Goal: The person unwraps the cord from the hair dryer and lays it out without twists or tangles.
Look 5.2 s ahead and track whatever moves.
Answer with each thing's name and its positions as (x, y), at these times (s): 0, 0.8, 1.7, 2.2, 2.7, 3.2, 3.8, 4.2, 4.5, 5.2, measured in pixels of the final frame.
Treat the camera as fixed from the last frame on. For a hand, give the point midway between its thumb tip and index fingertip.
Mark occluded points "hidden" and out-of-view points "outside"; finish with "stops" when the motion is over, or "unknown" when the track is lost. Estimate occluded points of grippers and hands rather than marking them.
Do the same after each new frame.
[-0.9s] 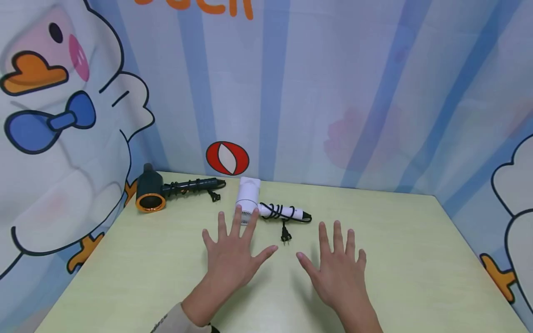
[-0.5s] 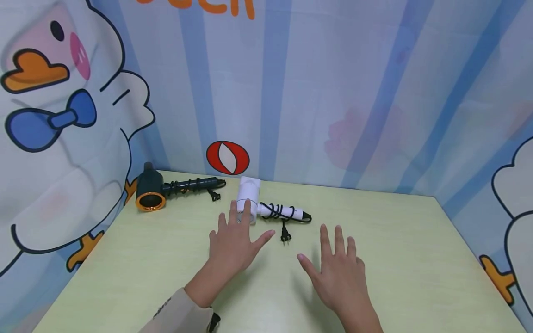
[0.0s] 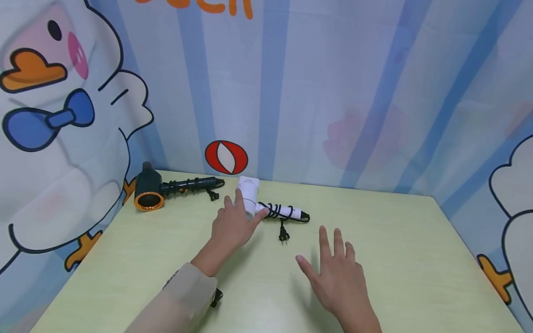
white hair dryer with black cord: (261, 208) (261, 208) (261, 209) (262, 208) (263, 210) (264, 215) (265, 220) stops
left hand: (252, 198) (250, 190) (250, 187) (251, 190) (251, 192) (251, 194) (251, 199) (250, 202) stops

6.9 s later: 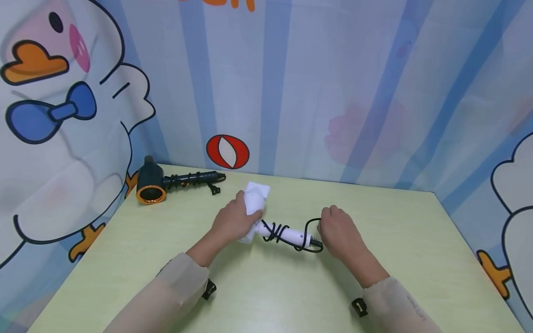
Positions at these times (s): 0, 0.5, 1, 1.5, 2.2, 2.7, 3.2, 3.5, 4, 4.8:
left hand: (253, 201) (251, 202) (248, 201) (247, 200) (247, 197) stops
right hand: (320, 220) (316, 218) (312, 214) (311, 214) (312, 224) (313, 239) (310, 248) (310, 251) (312, 252) (314, 249)

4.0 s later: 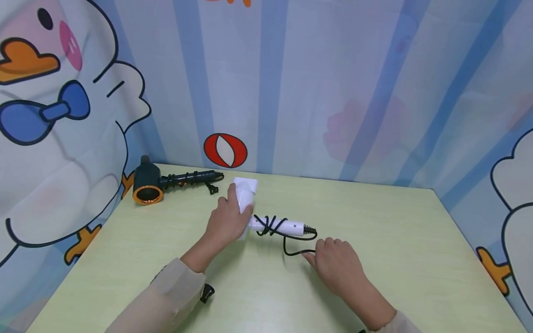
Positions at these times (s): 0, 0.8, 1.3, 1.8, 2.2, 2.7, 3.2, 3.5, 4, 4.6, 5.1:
right hand: (311, 251) (313, 248) (318, 239) (320, 228) (321, 221) (321, 213) (320, 214) (319, 216) (322, 229) (323, 239) (329, 238)

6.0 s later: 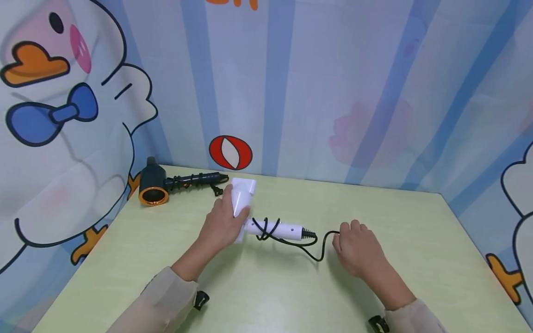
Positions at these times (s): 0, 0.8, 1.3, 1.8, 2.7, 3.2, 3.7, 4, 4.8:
right hand: (337, 233) (337, 221) (336, 215) (339, 198) (345, 190) (347, 199) (345, 216) (343, 221) (358, 229)

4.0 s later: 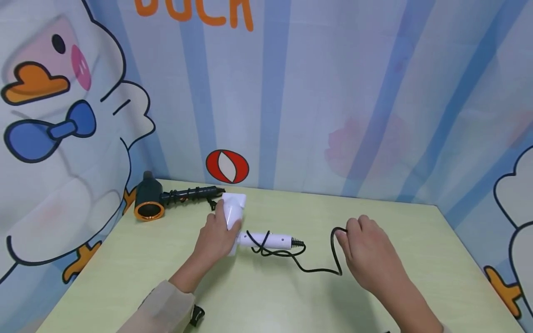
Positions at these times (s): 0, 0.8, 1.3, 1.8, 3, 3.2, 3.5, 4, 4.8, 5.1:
right hand: (339, 233) (355, 241) (367, 242) (367, 261) (339, 236) (322, 229) (307, 226) (307, 227) (309, 236) (309, 236)

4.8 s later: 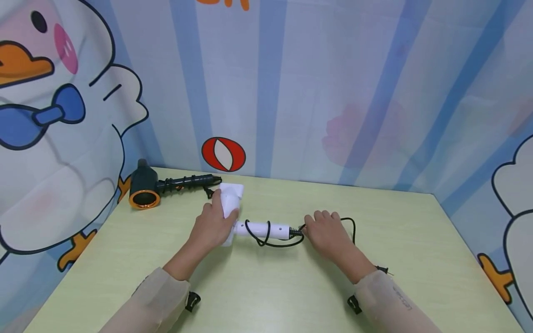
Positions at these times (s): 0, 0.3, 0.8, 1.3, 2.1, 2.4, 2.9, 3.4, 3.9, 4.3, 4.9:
right hand: (306, 225) (306, 226) (307, 223) (310, 216) (317, 207) (319, 205) (318, 216) (317, 230) (315, 243) (313, 248) (312, 249)

